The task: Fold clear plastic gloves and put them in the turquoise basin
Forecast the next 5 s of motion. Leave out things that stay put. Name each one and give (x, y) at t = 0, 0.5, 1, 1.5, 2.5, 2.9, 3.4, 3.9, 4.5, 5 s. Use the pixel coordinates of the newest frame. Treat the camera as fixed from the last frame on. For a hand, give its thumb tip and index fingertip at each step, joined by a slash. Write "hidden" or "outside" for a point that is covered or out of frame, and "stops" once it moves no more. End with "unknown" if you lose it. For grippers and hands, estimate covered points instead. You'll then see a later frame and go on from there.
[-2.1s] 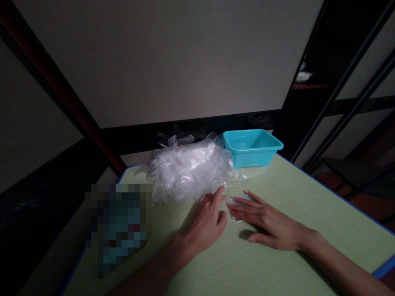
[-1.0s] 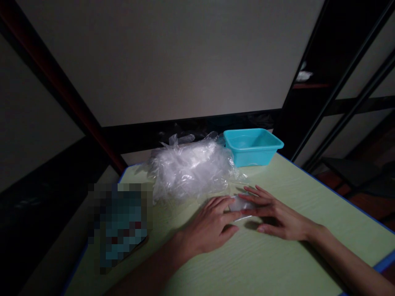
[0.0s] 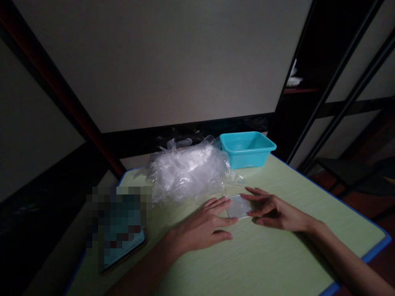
left hand: (232, 241)/(240, 222) (230, 242)/(238, 206) (230, 240)/(235, 203) (227, 217)/(232, 207) (232, 209)/(227, 212) (230, 207)/(229, 193) (231, 210)/(235, 203) (231, 211)/(236, 197) (230, 210)/(233, 191) (231, 210)/(230, 188)
right hand: (257, 225)/(248, 220) (254, 220)/(246, 208) (252, 214)/(242, 211) (246, 205)/(241, 208) (242, 212)/(233, 197) (241, 206)/(234, 191) (240, 212)/(232, 194) stops

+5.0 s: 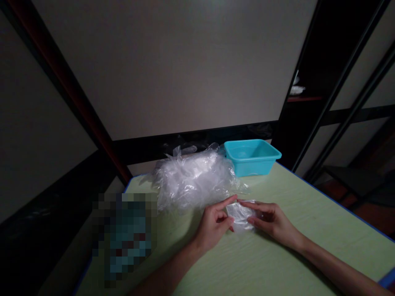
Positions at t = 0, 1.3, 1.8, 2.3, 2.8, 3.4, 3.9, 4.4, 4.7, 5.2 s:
left hand: (236, 220)/(235, 196) (237, 221)/(241, 204) (238, 222)/(240, 201) (238, 223)/(239, 200) (238, 222)/(241, 208) (237, 221)/(238, 202) (238, 223)/(237, 198) (238, 226)/(233, 197) (235, 218)/(232, 197) (238, 226)/(237, 197)
right hand: (247, 220)/(238, 204) (249, 220)/(240, 203) (247, 221)/(240, 210) (248, 221)/(238, 206) (248, 221)/(239, 204) (249, 220)/(240, 202) (248, 219)/(239, 202) (249, 219)/(241, 193) (248, 221)/(242, 190) (253, 208)/(255, 180)

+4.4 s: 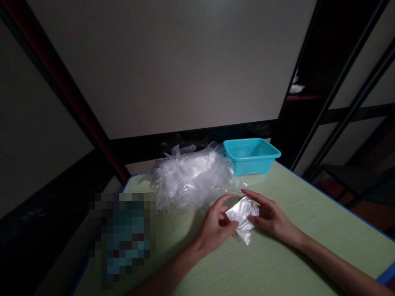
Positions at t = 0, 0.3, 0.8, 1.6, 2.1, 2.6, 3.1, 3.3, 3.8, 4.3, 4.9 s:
folded clear plastic glove: (243, 218) (243, 219) (247, 217) (243, 217) (240, 213) (241, 213) (240, 211) (239, 210) (241, 213) (241, 214) (238, 212)
left hand: (238, 225)/(233, 196) (235, 218)/(232, 196) (238, 225)/(237, 196) (239, 223)/(242, 217) (236, 217)/(239, 210) (239, 217)/(239, 207) (239, 216)/(236, 207) (238, 216)/(234, 205) (239, 219)/(236, 206) (238, 218)/(236, 203) (233, 217)/(233, 201)
right hand: (249, 218)/(241, 192) (248, 220)/(242, 189) (253, 207)/(255, 179) (253, 206)/(255, 181) (249, 220)/(239, 209) (248, 219)/(239, 199) (250, 214)/(241, 195) (249, 213)/(240, 196) (251, 211)/(243, 198) (251, 210)/(243, 200) (248, 222)/(237, 203)

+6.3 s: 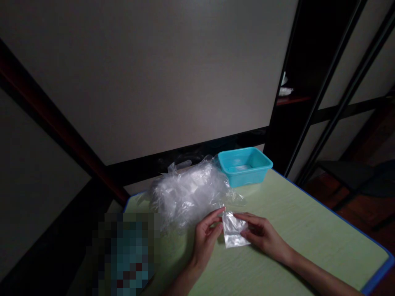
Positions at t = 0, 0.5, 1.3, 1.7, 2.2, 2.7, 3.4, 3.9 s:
folded clear plastic glove: (235, 229) (235, 238) stops
left hand: (224, 222)/(223, 208) (225, 222)/(224, 228) (223, 221)/(222, 227) (221, 219)/(220, 225) (223, 224)/(223, 230) stops

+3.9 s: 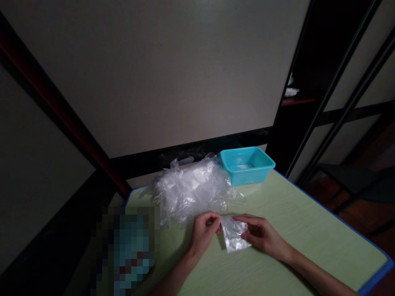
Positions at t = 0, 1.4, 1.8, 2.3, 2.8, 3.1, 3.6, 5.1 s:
left hand: (222, 218)/(222, 224) (225, 217)/(222, 224) (224, 216)/(222, 224) (223, 216)/(221, 224) (221, 214)/(219, 221) (224, 216)/(223, 206) (232, 230)/(233, 218) (234, 231)/(232, 216)

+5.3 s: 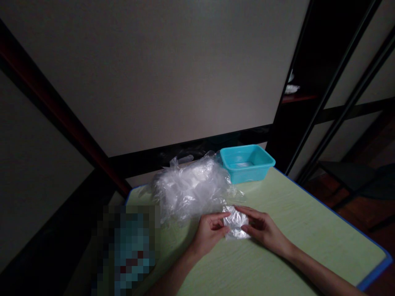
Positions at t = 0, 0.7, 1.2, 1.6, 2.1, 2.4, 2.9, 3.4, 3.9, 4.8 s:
folded clear plastic glove: (236, 223) (235, 223) (235, 222) (237, 220) (244, 216) (243, 218) (243, 219) (266, 216) (266, 188) (260, 199)
turquoise plastic basin: (247, 164) (247, 164) (247, 164) (247, 164) (247, 164) (247, 161) (247, 162) (259, 173) (269, 191) (267, 192)
left hand: (234, 229)/(232, 214) (233, 229)/(231, 212) (233, 230)/(228, 205) (221, 211)/(221, 198) (235, 177)/(242, 171) (242, 173)/(248, 166) (242, 172)/(245, 174) (251, 190)/(250, 194) (255, 210)/(256, 211) (254, 212)/(255, 213)
right hand: (241, 227)/(234, 208) (240, 227)/(233, 215) (240, 227)/(234, 215) (242, 225)/(237, 211) (250, 217)/(244, 207) (253, 216)/(246, 207) (255, 221)/(247, 212) (277, 214)/(269, 205) (268, 183)/(259, 185) (268, 196)/(254, 190)

